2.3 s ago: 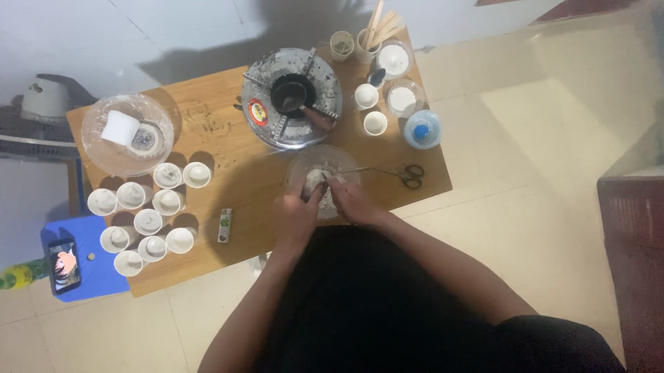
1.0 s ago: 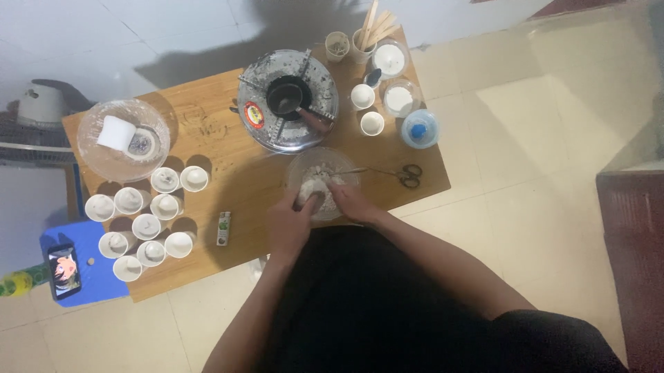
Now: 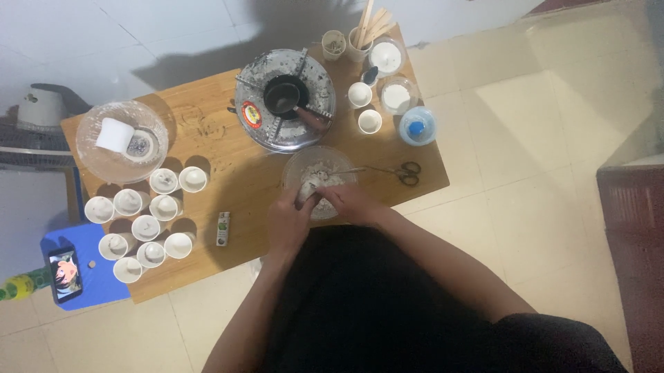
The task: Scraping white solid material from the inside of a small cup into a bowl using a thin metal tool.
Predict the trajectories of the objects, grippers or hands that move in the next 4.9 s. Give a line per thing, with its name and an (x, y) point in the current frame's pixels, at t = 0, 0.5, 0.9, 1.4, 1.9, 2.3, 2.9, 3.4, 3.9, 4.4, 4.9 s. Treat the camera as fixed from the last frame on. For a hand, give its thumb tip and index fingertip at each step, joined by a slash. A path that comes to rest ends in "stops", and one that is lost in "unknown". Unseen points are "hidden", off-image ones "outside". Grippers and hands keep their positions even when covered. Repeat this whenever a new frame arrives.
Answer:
thin metal scraping tool: (315, 191) (322, 191) (326, 186) (329, 180) (323, 184) (323, 180) (328, 181) (326, 182) (326, 183) (323, 183) (322, 190)
left hand: (322, 192)/(306, 188) (318, 200)/(309, 186) (321, 198)/(309, 181) (317, 185)/(301, 172) (298, 182)/(299, 173) (306, 184)/(302, 177) (307, 185)/(304, 177) (306, 185)/(304, 176) (307, 184)/(303, 175) (307, 186)/(303, 178) (305, 184)/(309, 180)
right hand: (318, 183)/(319, 202) (323, 184)/(323, 203) (327, 177)/(333, 203) (325, 174)/(329, 195) (327, 173)/(319, 192) (325, 171)/(330, 203) (333, 176)/(334, 201) (325, 176)/(334, 205) (325, 174)/(333, 203) (326, 180)/(334, 206) (324, 184)/(327, 208)

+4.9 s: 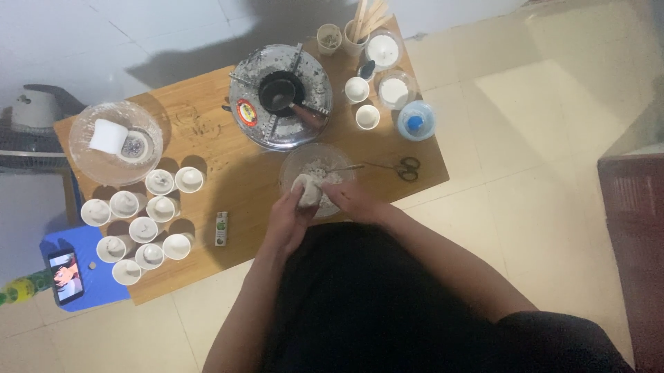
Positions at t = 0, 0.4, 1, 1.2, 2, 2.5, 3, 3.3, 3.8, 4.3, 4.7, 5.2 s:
left hand: (303, 182)/(307, 178) (303, 187)/(314, 182) (309, 189)/(312, 182) (297, 187)/(299, 179) (296, 181)/(304, 175) (299, 182)/(308, 182) (294, 187)/(301, 187) (293, 188)/(297, 189) (295, 180)/(300, 182) stops
right hand: (323, 181)/(326, 206) (321, 181)/(326, 205) (324, 179)/(325, 202) (329, 172)/(327, 199) (314, 193)/(326, 205) (317, 193)/(331, 203) (322, 197)/(324, 191) (323, 178)/(328, 195) (320, 192)/(321, 198) (320, 187)/(323, 192) (320, 187)/(321, 185) (321, 185)/(327, 190)

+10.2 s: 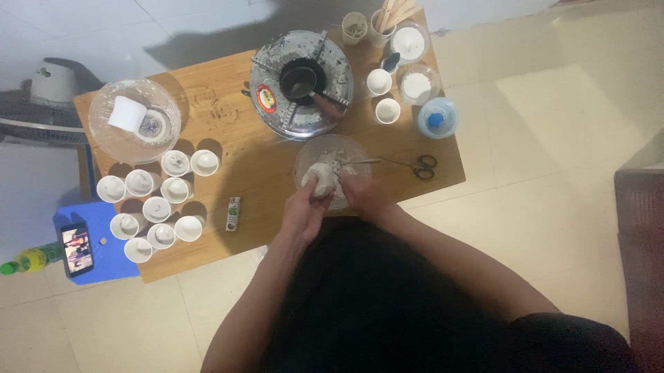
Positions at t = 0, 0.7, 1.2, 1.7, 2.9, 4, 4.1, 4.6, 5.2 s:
small white cup-shaped mold: (320, 180) (321, 179) (320, 182) (322, 180) (320, 187) (308, 188) (305, 189) (290, 204) (286, 210)
thin metal scraping tool: (338, 177) (335, 176) (336, 176) (342, 174) (331, 175) (364, 186) (363, 186) (380, 172) (388, 179)
left hand: (315, 173)/(316, 176) (315, 174)/(320, 175) (313, 176)/(319, 177) (315, 174)/(319, 174) (312, 178)/(317, 180) (311, 189)/(295, 180) (307, 191)/(286, 184) (296, 201)/(279, 195) (292, 215)/(280, 208)
right hand: (340, 184)/(348, 190) (337, 184)/(346, 190) (336, 182)/(347, 191) (341, 176)/(347, 186) (344, 186)/(346, 185) (361, 191)/(362, 191) (364, 192)/(363, 196) (385, 182)/(387, 189) (386, 178)/(380, 176)

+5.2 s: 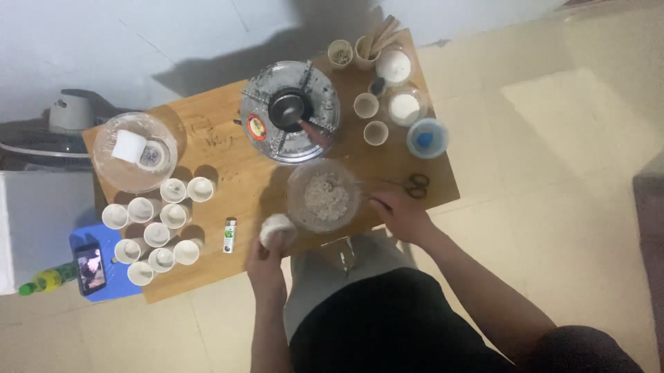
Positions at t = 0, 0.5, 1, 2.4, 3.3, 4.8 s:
small white cup-shaped mold: (277, 231) (241, 237) (290, 231) (254, 234) (268, 231) (245, 228)
thin metal scraping tool: (375, 198) (367, 205) (354, 205) (323, 208) hidden hidden
clear plastic bowl of white scrapings: (324, 195) (324, 195) (308, 199) (272, 212) stops
left hand: (282, 236)/(271, 228) (241, 240)/(237, 229) (293, 228)/(282, 222) (256, 233)/(247, 223) (273, 222)/(253, 222) (252, 229)/(239, 215)
right hand: (372, 198)/(368, 194) (361, 207)/(369, 199) (348, 206)/(342, 204) (319, 206)/(320, 200) (358, 182)/(352, 158) (347, 171)/(348, 165)

